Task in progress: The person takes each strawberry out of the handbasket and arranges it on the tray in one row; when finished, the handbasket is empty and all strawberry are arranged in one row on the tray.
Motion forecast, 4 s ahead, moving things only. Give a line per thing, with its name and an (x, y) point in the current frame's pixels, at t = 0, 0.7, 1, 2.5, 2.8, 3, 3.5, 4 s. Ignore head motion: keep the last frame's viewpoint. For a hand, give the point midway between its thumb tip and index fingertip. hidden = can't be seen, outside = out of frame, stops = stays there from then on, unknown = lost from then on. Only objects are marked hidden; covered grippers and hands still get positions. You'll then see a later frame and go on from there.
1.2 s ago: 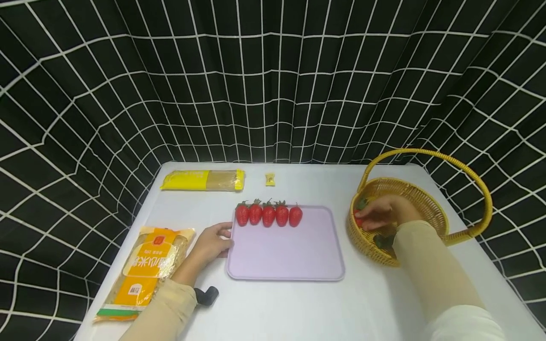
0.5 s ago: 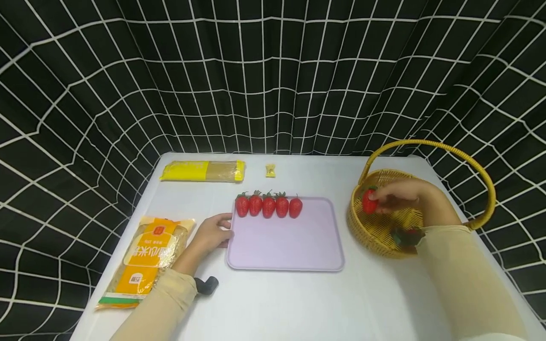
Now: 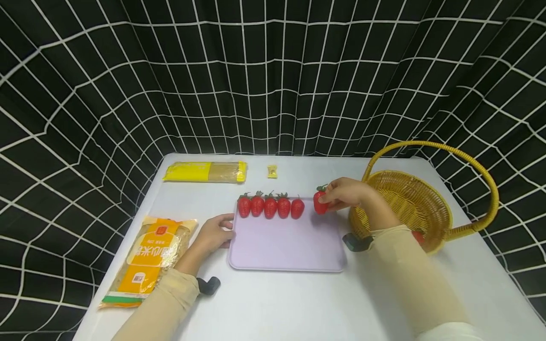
red strawberry: (321, 202) (310, 208) stops
red strawberry: (418, 239) (418, 239) (418, 239) (395, 238) (380, 228) (379, 227) (372, 223) (369, 223)
right hand: (328, 200) (318, 205) (319, 206) (413, 227) (395, 224) (390, 225) (385, 217) (377, 223)

